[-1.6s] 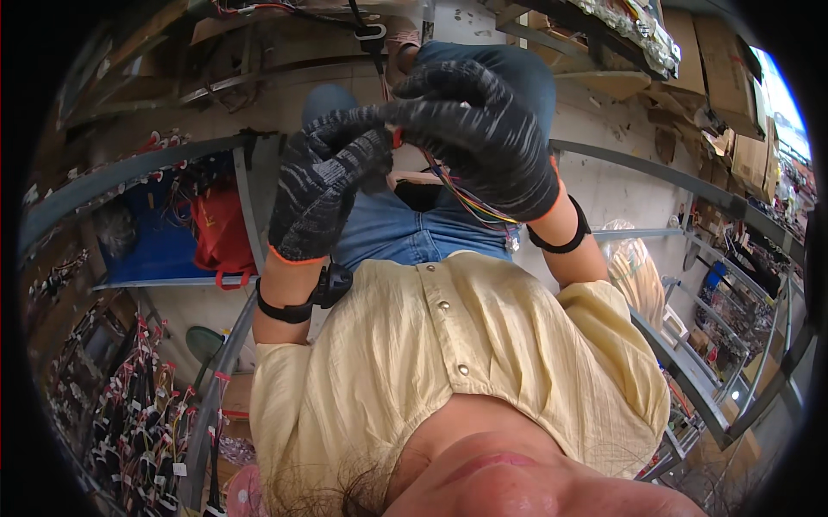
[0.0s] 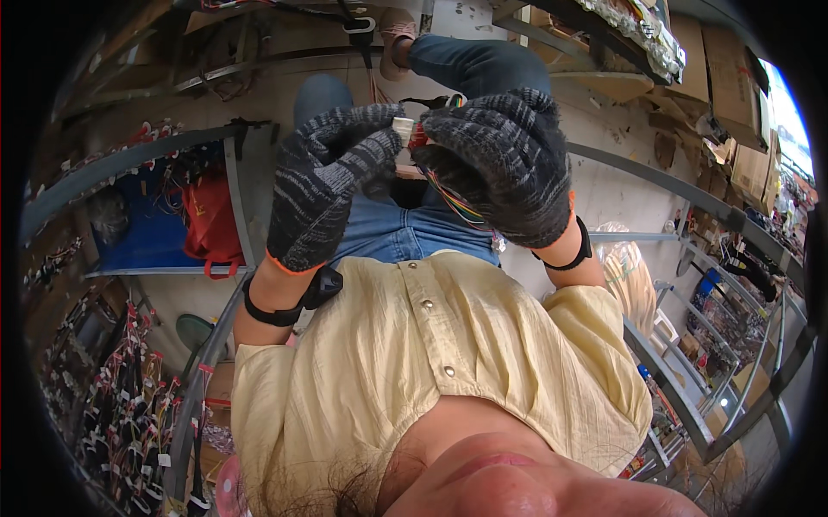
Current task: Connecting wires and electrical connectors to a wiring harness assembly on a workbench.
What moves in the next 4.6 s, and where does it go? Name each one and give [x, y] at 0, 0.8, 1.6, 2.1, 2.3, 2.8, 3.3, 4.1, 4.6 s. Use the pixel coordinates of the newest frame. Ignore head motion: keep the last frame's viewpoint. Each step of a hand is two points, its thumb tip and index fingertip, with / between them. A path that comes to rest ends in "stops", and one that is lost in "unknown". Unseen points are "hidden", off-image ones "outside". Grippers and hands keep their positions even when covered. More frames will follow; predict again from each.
multicolored wiring harness with white connectors: [446, 194] [446, 194] [403, 146] [400, 144] [403, 145] [405, 126] stops
left hand: [383, 142]/[390, 120] [352, 104]/[361, 75] [303, 78]/[314, 68] [305, 77]/[319, 69] [262, 78]/[303, 58] [157, 501]/outside unknown
right hand: [441, 161]/[435, 129] [385, 119]/[379, 95] outside outside outside [456, 2]/outside [600, 259]/[526, 212] unknown

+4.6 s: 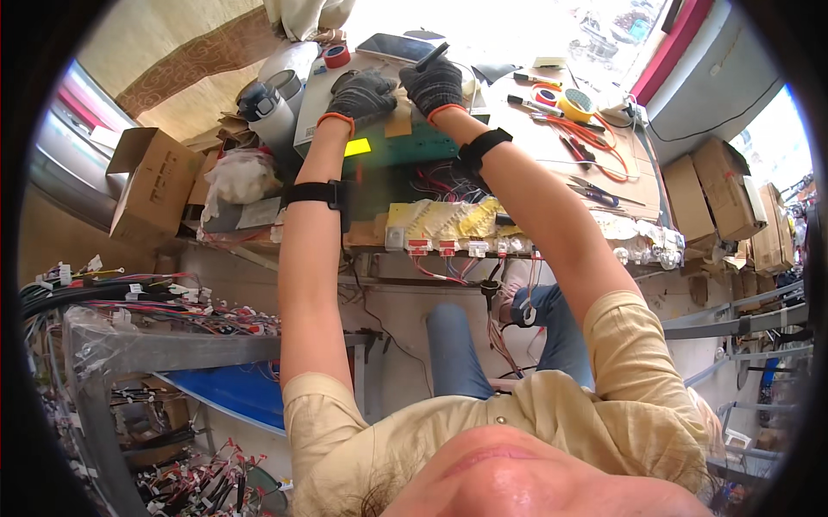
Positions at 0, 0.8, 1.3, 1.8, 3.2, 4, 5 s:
multicolored wiring harness with white connectors: [502, 349] [502, 349] [502, 349] [502, 349] [523, 370] [510, 330] [512, 304]
dark gray pen: [424, 62] [462, 60] [416, 71] [383, 83] hidden [370, 89] [370, 89]
left hand: [390, 100]/[392, 80] [388, 92]/[394, 68] [407, 117]/[441, 86] [362, 99]/[384, 84] [529, 389]/[528, 375] [519, 342]/[510, 329] [494, 324]/[491, 312]
right hand: [404, 72]/[419, 73] [416, 58]/[428, 75] [418, 120]/[427, 84] [584, 181]/[608, 108] [600, 393]/[601, 380] [543, 276]/[546, 266] [593, 328]/[591, 322]

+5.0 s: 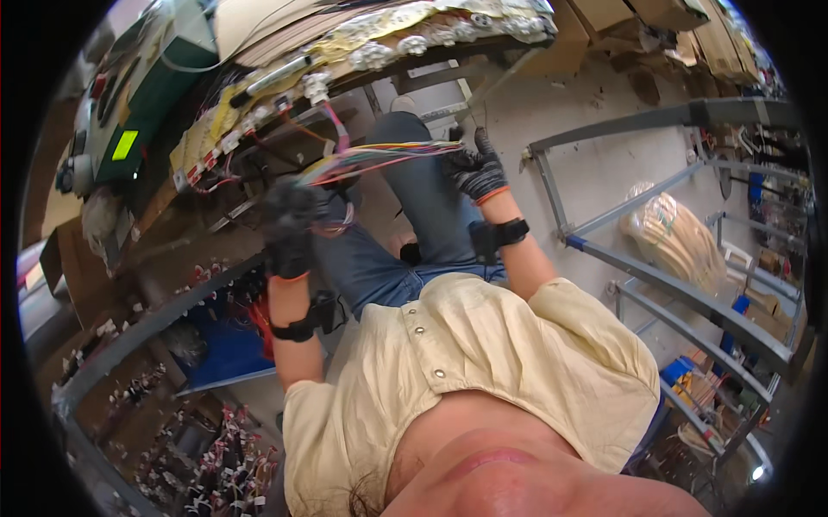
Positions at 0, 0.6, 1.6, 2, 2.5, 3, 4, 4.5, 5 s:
multicolored wiring harness with white connectors: [369, 155] [407, 200] [404, 204] [411, 195] [337, 178] [401, 188] [411, 163] [371, 130] [373, 130]
left hand: [299, 199]/[295, 187] [391, 186]/[392, 177] [383, 156]/[382, 127] [390, 154]/[383, 127] [407, 140]/[395, 116] [380, 126]/[373, 109] [428, 179]/[404, 120] [403, 164]/[412, 129] [362, 146]/[374, 119]
right hand: [455, 145]/[448, 140] [438, 214]/[431, 199] [396, 129]/[400, 119] [389, 108]/[398, 94] [390, 116]/[383, 108] [388, 95]/[387, 94] [420, 72]/[417, 66] [412, 54]/[428, 57] [440, 117]/[426, 104]

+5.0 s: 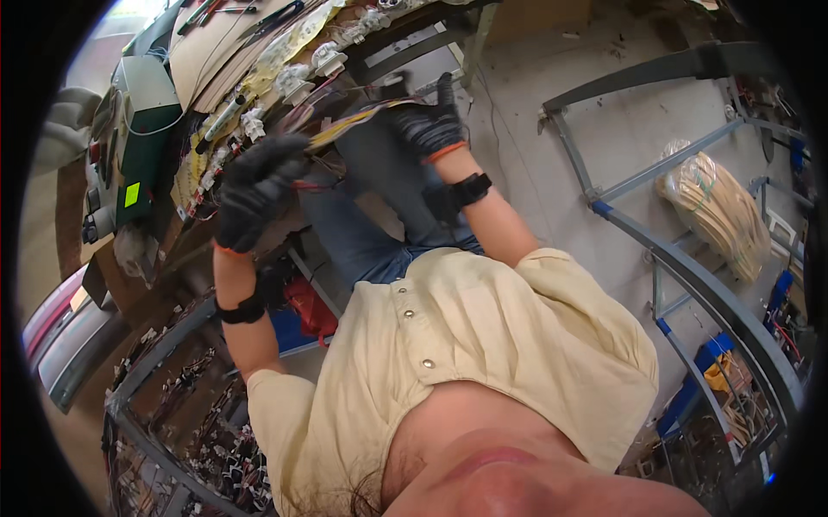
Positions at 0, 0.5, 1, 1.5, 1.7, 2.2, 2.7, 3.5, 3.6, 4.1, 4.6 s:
multicolored wiring harness with white connectors: [339, 129] [347, 163] [333, 159] [306, 149] [308, 148] [370, 143] [403, 161] [361, 159] [362, 155] [361, 137] [368, 131]
left hand: [297, 170]/[302, 141] [432, 168]/[426, 152] [415, 141]/[408, 113] [394, 103]/[386, 88] [392, 97]/[384, 81] [367, 90]/[378, 88] [517, 120]/[505, 98] [506, 144]/[523, 135] [488, 148]/[503, 134] [445, 126]/[455, 103] [466, 144]/[479, 123]
right hand: [404, 102]/[387, 92] [400, 203]/[397, 190] [412, 112]/[417, 95] [372, 57]/[378, 49] [371, 50]/[380, 42] [427, 99]/[399, 118] [454, 150]/[445, 138] [511, 127]/[466, 128] [508, 92]/[479, 86] [506, 27]/[502, 22] [503, 2]/[497, 5]

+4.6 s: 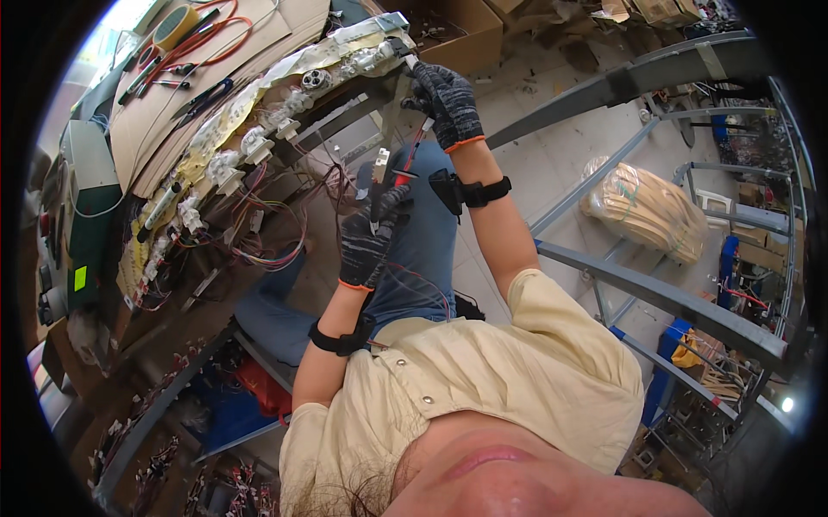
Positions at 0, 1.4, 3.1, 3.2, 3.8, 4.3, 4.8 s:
multicolored wiring harness with white connectors: [300, 213] [296, 216] [288, 213] [289, 213] [285, 219] stops
left hand: [394, 215]/[405, 192] [381, 200]/[384, 169] [346, 157]/[344, 142] [348, 157]/[348, 144] [327, 165]/[320, 160] [318, 168]/[325, 162] [318, 169]/[320, 161]
right hand: [421, 66]/[415, 69] [380, 95]/[379, 98] [363, 79]/[357, 86] stops

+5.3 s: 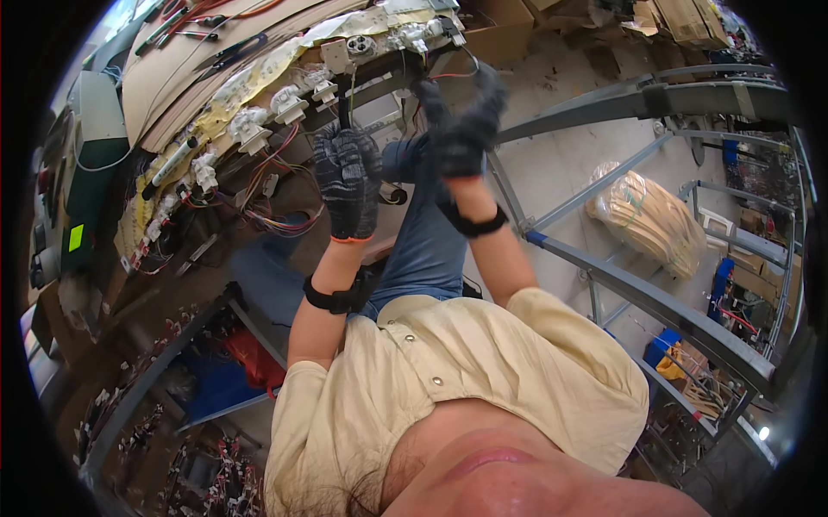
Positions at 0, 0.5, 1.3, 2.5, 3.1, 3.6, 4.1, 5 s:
multicolored wiring harness with white connectors: [295, 194] [297, 190] [292, 187] [301, 157] [304, 165] [312, 168] [293, 181] [319, 181]
left hand: [350, 138]/[354, 129] [368, 130]/[363, 114] [370, 129]/[366, 100] [392, 127]/[398, 111] [206, 185]/[210, 178] [224, 243]/[217, 234] [199, 214]/[194, 206] [231, 204]/[234, 193]
right hand: [426, 80]/[447, 69] [357, 97]/[349, 85] [380, 83]/[374, 78] [376, 50]/[382, 40] [393, 36]/[399, 11] [396, 32]/[400, 14] [385, 31]/[382, 10] [423, 36]/[414, 8]

